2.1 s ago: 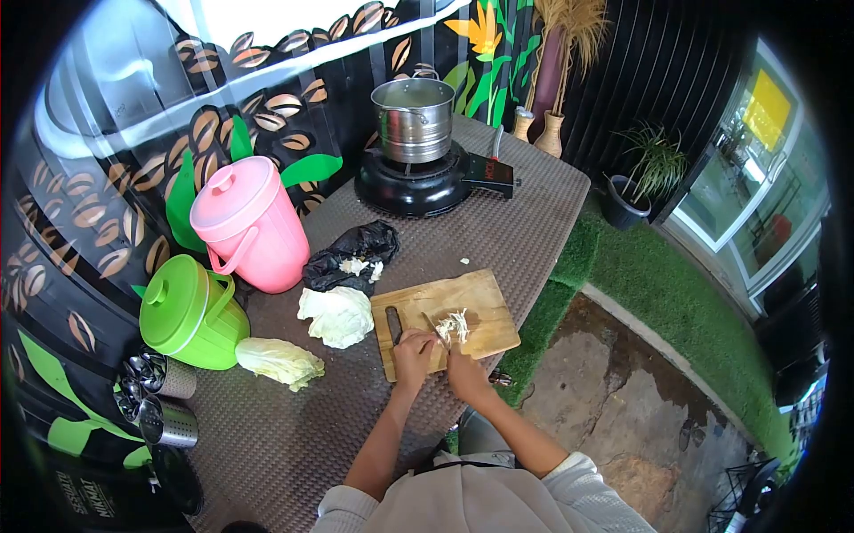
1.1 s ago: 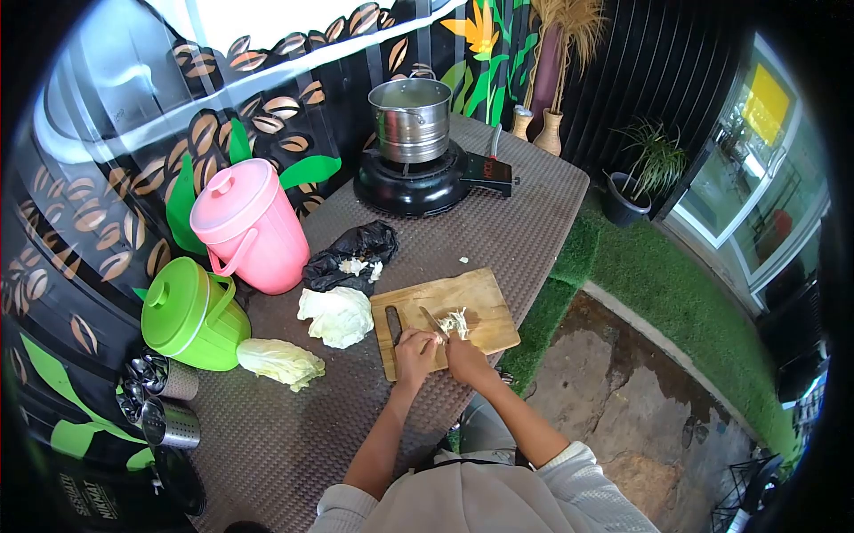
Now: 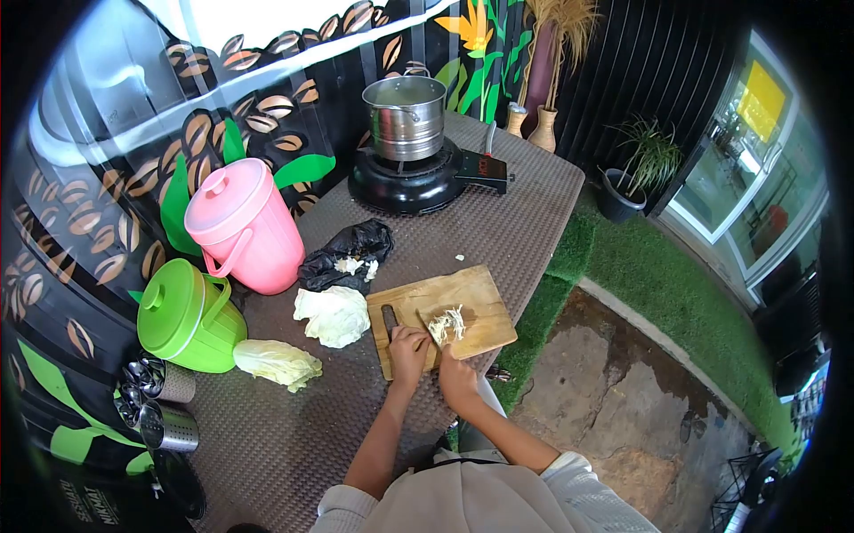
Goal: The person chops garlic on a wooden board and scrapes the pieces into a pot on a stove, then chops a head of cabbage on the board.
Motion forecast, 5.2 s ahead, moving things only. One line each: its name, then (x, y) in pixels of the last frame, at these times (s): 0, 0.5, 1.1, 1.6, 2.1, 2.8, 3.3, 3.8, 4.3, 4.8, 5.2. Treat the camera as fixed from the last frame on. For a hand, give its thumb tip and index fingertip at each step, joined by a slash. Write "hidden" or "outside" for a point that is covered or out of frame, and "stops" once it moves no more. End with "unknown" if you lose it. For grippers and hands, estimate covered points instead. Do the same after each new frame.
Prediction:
kitchen knife with black handle: (432, 333) (431, 333) (430, 329) (430, 325) (429, 327) (436, 334) (469, 321) (446, 333) (450, 338) (455, 344) (458, 347)
bunch of cut garlic pieces: (447, 325) (447, 325) (447, 325) (447, 325) (447, 325) (447, 325) (447, 325) (438, 333) (438, 343) stops
left hand: (429, 339)/(427, 335) (429, 339)/(427, 335) (429, 340)/(427, 336) (430, 340)/(428, 336) (430, 342)/(427, 337) (429, 342)/(427, 339) (435, 343)/(432, 340) (430, 342)/(428, 339) (433, 351)/(424, 347) (461, 339)/(433, 308) (453, 329)/(430, 313)
right hand: (446, 365)/(451, 351) (447, 363)/(451, 354) (443, 357)/(448, 347) (442, 351)/(448, 346) (443, 354)/(447, 346) (442, 348)/(448, 346) (476, 338)/(483, 340) (459, 350)/(467, 346) (464, 357)/(474, 347) (472, 364)/(480, 351) (477, 369)/(487, 357)

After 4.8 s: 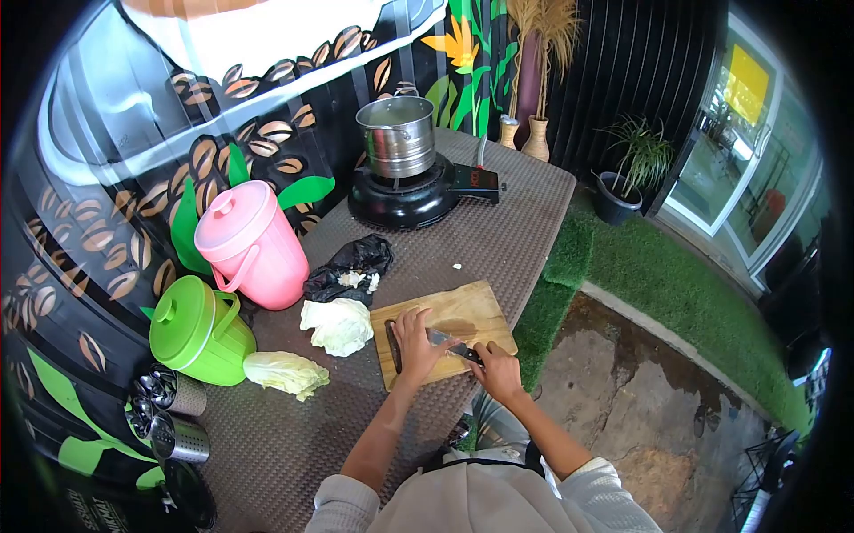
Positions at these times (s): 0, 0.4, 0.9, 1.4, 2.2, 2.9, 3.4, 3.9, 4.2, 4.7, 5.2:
kitchen knife with black handle: (454, 345) (458, 348) (470, 352) (469, 347) (470, 340) (469, 339) (464, 341) stops
left hand: (459, 340)/(431, 312) (452, 332)/(429, 318) (436, 324)/(432, 325) (429, 349)/(438, 325) (439, 351)/(454, 336) (446, 343)/(443, 331) (451, 360)/(447, 330) (461, 349)/(450, 326) (451, 347)/(445, 329) (449, 346)/(447, 334) (445, 345)/(448, 337)
right hand: (471, 363)/(478, 351) (476, 368)/(486, 357) (486, 371)/(497, 363) (480, 364)/(491, 365) (482, 359)/(487, 363) (478, 358)/(483, 363) (472, 363)/(480, 366) stops

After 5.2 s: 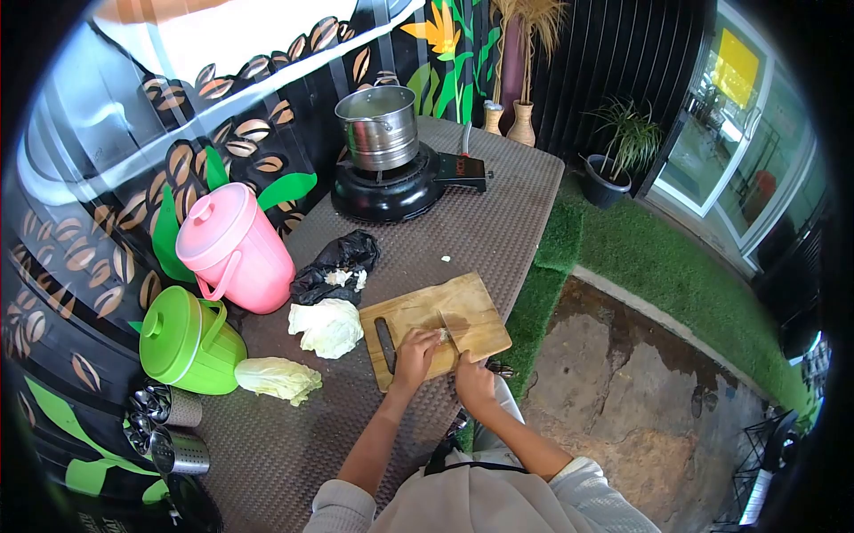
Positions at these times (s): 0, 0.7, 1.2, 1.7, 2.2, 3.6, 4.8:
right hand: (460, 367)/(468, 362) (461, 357)/(464, 349) (453, 363)/(460, 359) (453, 355)/(459, 352) (453, 353)/(458, 351) stops

